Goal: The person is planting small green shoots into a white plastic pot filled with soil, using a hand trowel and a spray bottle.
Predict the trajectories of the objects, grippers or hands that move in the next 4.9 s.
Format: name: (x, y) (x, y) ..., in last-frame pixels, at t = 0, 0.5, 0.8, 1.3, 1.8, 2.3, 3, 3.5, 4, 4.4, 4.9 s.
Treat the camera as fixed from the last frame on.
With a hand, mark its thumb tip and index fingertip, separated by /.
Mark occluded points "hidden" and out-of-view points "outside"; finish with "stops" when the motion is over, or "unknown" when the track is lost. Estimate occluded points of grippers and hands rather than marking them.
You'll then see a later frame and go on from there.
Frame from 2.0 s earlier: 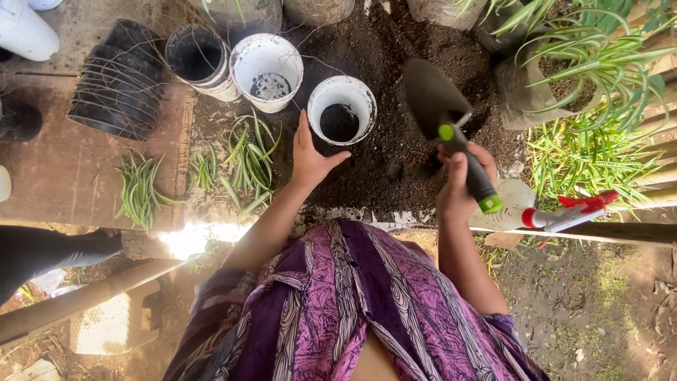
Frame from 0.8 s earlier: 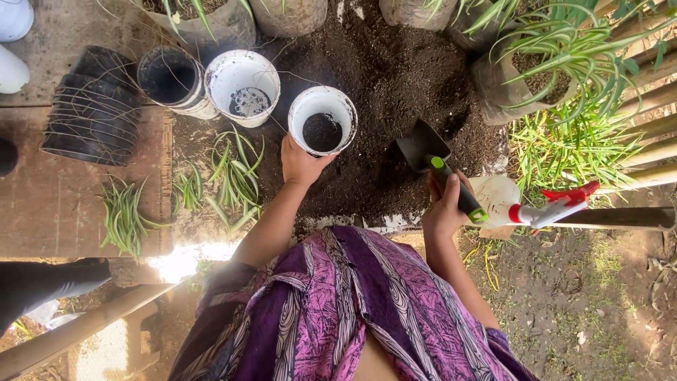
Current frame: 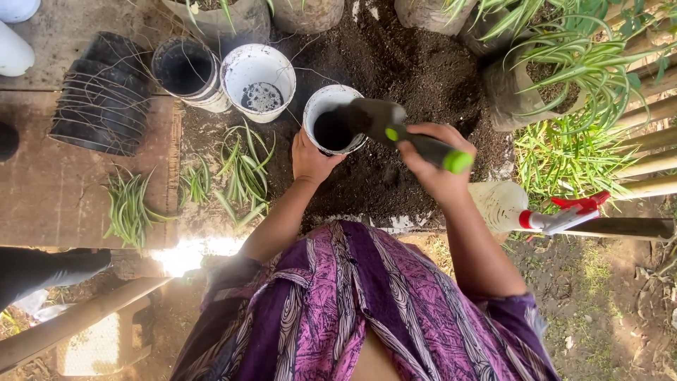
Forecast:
black hand trowel with green accents: (396, 131) (422, 128) (433, 152) (449, 180) (442, 161) (392, 125) (360, 134) (444, 144) (445, 183) (445, 164) (392, 132)
left hand: (347, 151)/(308, 121) (354, 163)/(298, 108) (350, 157)/(302, 100) (351, 148)/(306, 99) (350, 152)/(293, 105) (353, 147)/(305, 111) (350, 153)/(307, 114) (352, 148)/(310, 112) (356, 147)/(310, 114) (356, 148)/(311, 114) (352, 151)/(307, 116)
right hand: (400, 145)/(410, 130) (433, 144)/(441, 135) (430, 170)/(441, 158) (466, 196)/(472, 192) (462, 176)/(467, 171) (397, 140)/(404, 121) (364, 151)/(358, 139) (436, 163)/(444, 152) (462, 196)/(467, 195) (464, 180)/(469, 178) (398, 142)/(404, 129)

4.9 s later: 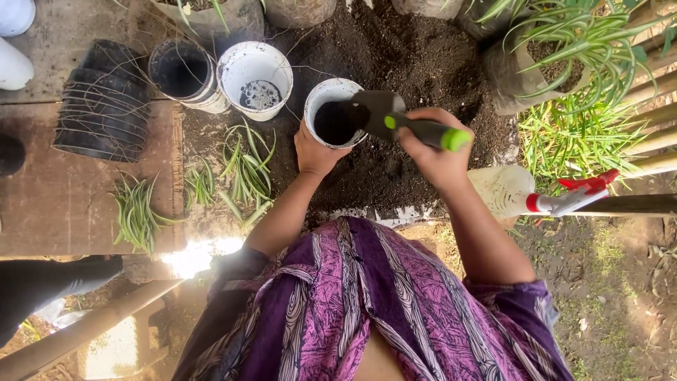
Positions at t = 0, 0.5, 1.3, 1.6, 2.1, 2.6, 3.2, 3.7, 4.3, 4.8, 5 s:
black hand trowel with green accents: (394, 121) (362, 130) (435, 162) (436, 147) (408, 119) (368, 133) (456, 150) (440, 141) (367, 132) (451, 141) (455, 176)
right hand: (400, 131)/(406, 117) (367, 139)/(367, 128) (453, 179)/(458, 176) (458, 163)/(461, 162) (426, 124)/(435, 112) (378, 143)/(377, 131) (463, 166)/(474, 163) (463, 156)/(466, 153) (370, 151)/(367, 140) (461, 160)/(477, 151) (470, 191)/(482, 188)

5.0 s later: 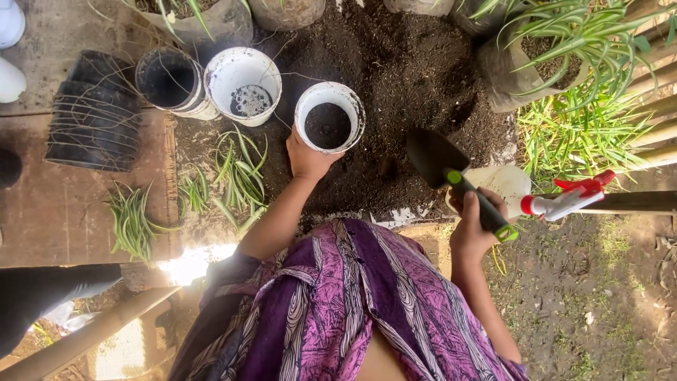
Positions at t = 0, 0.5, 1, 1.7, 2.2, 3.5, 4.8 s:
black hand trowel with green accents: (454, 177) (434, 140) (422, 135) (386, 120) (456, 135) (349, 134) (437, 141)
right hand: (469, 191)/(481, 188) (455, 155)/(460, 154) (452, 146)/(461, 138) (398, 139)/(403, 127) (462, 150)/(474, 148) (359, 147)/(355, 136) (464, 157)/(468, 152)

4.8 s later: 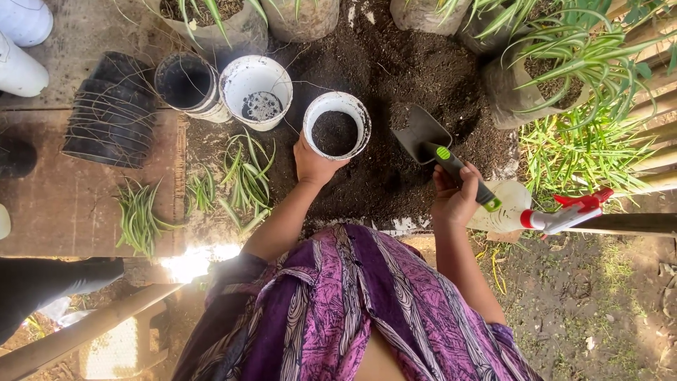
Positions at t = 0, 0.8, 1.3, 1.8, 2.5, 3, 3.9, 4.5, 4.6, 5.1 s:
black hand trowel with green accents: (441, 152) (365, 145) (446, 109) (456, 151) (444, 154) (369, 138) (437, 167) (443, 144) (431, 143) (374, 149)
right hand: (467, 169)/(471, 165) (365, 163)/(363, 151) (452, 128)/(461, 119) (463, 164)/(472, 162) (474, 169)/(477, 165) (377, 148)/(379, 136) (458, 183)/(462, 181) (470, 161)/(474, 156) (464, 157)/(468, 149) (382, 166)/(384, 151)

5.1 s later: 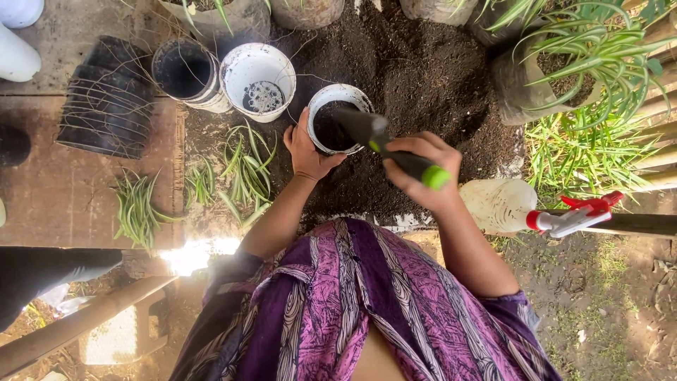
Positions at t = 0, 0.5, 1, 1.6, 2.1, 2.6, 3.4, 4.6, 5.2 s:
black hand trowel with green accents: (379, 143) (447, 118) (468, 162) (450, 154) (383, 142) (462, 167) (447, 156) (393, 130) (457, 182)
right hand: (386, 161)/(389, 145) (443, 133)/(446, 120) (483, 174)/(495, 168) (474, 171)/(479, 166) (384, 164)/(388, 149) (485, 183)/(493, 182) (471, 174)/(475, 171) (409, 149)/(413, 136) (474, 197)/(480, 194)

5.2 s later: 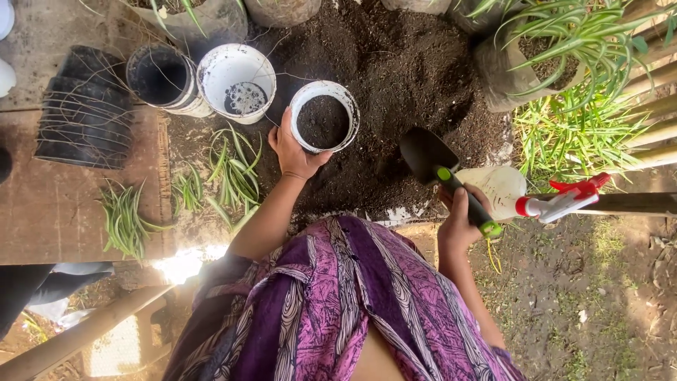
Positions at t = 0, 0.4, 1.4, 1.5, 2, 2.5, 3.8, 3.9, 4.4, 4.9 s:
black hand trowel with green accents: (443, 174) (435, 152) (379, 133) (419, 126) (435, 170) (431, 156) (408, 120) (439, 102) (458, 134) (439, 147)
right hand: (461, 188)/(467, 184) (459, 164)/(462, 163) (394, 149)/(401, 138) (436, 147)/(443, 138) (456, 181)/(461, 179) (461, 172)/(465, 167) (412, 137)/(406, 125) (433, 119)/(435, 110) (460, 154)/(473, 146) (458, 161)/(461, 156)

